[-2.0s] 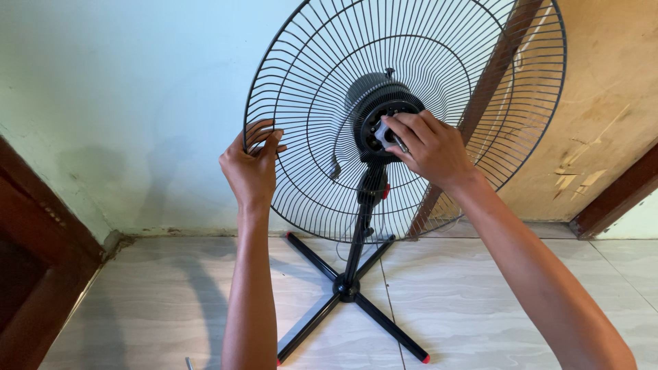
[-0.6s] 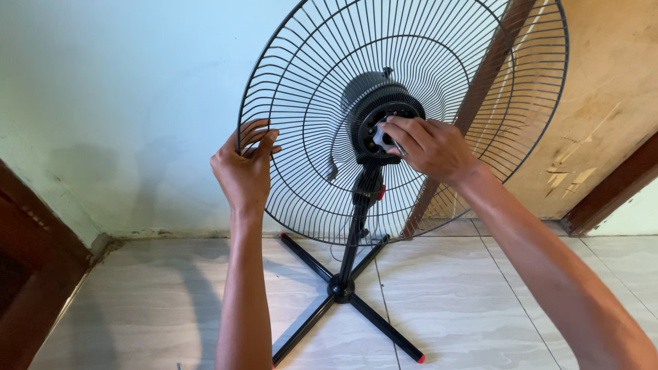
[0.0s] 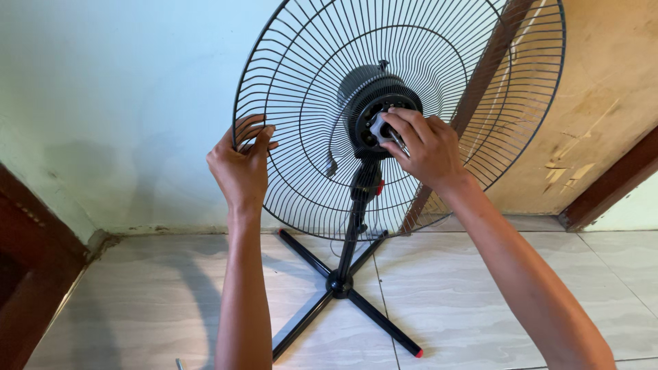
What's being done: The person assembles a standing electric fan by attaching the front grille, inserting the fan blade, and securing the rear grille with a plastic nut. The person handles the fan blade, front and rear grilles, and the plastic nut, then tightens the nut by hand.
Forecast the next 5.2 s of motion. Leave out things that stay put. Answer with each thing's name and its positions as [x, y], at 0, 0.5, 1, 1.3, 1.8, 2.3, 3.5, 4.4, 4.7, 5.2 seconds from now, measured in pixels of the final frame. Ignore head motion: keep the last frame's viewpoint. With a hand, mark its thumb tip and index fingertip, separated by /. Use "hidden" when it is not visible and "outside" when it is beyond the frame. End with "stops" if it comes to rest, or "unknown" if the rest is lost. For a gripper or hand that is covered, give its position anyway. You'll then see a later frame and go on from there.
left hand: [268, 126]/[264, 117] [267, 127]/[261, 117] [267, 128]/[261, 117] [269, 128]/[263, 117] [269, 127]/[263, 119] [275, 127]/[265, 117] outside unknown
right hand: [384, 147]/[388, 118] [399, 137]/[370, 135] [408, 128]/[379, 130] [408, 129]/[379, 129] [389, 149]/[375, 127] [401, 129]/[371, 129] outside unknown

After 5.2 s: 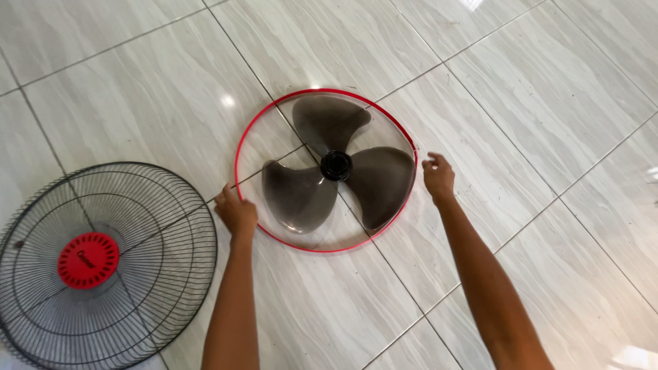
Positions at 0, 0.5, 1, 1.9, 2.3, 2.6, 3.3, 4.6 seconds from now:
red plastic rim ring: [326, 170] [328, 171] [311, 144] outside hidden hidden hidden hidden
left hand: [240, 198]/[228, 182] [245, 204]/[240, 197] [204, 211]/[190, 202] unknown
right hand: [425, 163]/[429, 155] [412, 179]/[416, 175] [420, 171]/[426, 164] outside outside unknown

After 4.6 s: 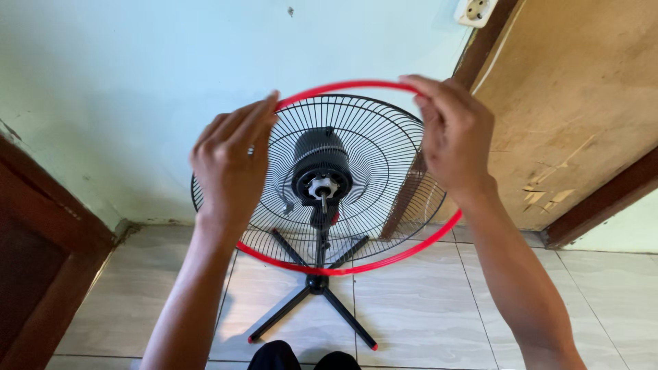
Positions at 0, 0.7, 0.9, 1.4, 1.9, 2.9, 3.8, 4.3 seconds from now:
red plastic rim ring: [344, 178] [330, 210] [328, 194] [312, 218] [283, 192] [290, 156] [297, 150] [305, 147]
left hand: [270, 120]/[273, 105] [254, 139]/[264, 118] [216, 158]/[214, 144] [228, 149]/[229, 135] [191, 117]/[187, 108] [199, 116]/[193, 107] [196, 128]/[189, 115] [193, 140]/[188, 126]
right hand: [419, 96]/[411, 80] [383, 104]/[382, 97] [445, 83]/[447, 83] [331, 113]/[322, 102] [339, 82]/[330, 74] [348, 72]/[336, 63] [357, 69]/[345, 59] [392, 75]/[380, 62]

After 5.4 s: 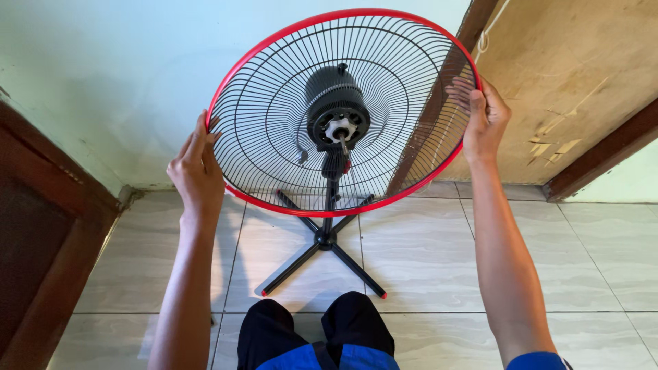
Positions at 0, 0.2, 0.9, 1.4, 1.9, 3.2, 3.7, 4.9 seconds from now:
red plastic rim ring: [343, 113] [345, 107] [343, 111] [341, 113] [338, 107] [344, 107] [347, 108] [350, 135]
left hand: [205, 138]/[203, 110] [210, 144]/[208, 127] [228, 171]/[223, 159] [229, 179]/[222, 166] [271, 202]/[271, 196] [296, 209]/[299, 207] [302, 208]/[305, 208] [313, 209]/[315, 206]
right hand: [477, 88]/[468, 74] [480, 97]/[471, 77] [473, 117]/[469, 102] [463, 132]/[461, 125] [438, 165]/[440, 154] [354, 212]/[352, 206] [347, 205]/[341, 206] [352, 204]/[346, 204]

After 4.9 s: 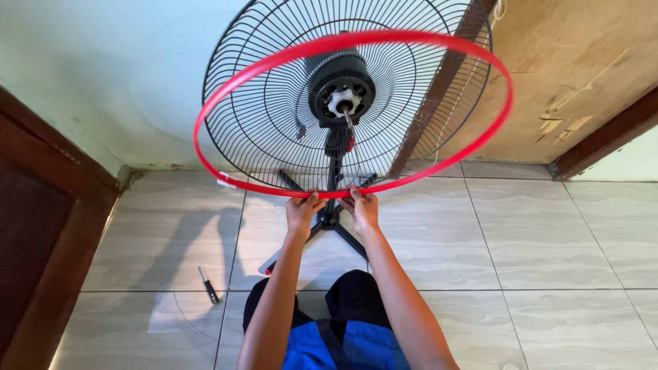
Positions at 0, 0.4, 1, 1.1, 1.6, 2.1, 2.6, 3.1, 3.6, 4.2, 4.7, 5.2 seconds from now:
red plastic rim ring: [353, 115] [351, 87] [355, 84] [356, 85] [357, 87] [359, 80] [352, 77] stops
left hand: [314, 194]/[316, 191] [316, 192]/[318, 188] [317, 190]/[318, 187] [316, 189]/[317, 186] [283, 188]/[281, 183] [274, 179]/[264, 167] [258, 173]/[224, 158] [232, 152]/[219, 136] [218, 121]/[209, 108] [209, 92]/[204, 71] [230, 28]/outside [230, 16]/outside

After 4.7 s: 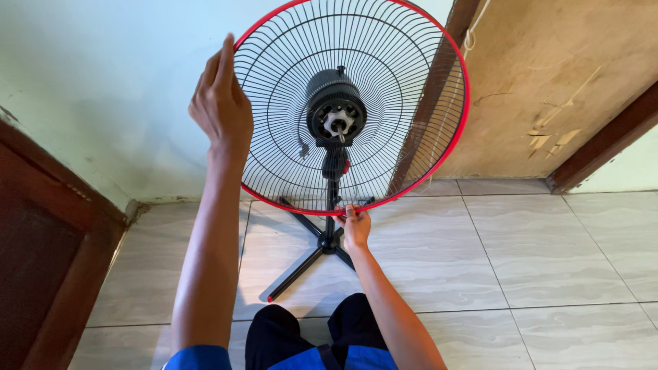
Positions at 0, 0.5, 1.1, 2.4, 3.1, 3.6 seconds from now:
right hand: [350, 206]/[347, 207] [349, 206]/[350, 205] [367, 197]/[373, 194] [455, 148]/[447, 137] [476, 81]/[457, 77] [462, 79]/[456, 76]

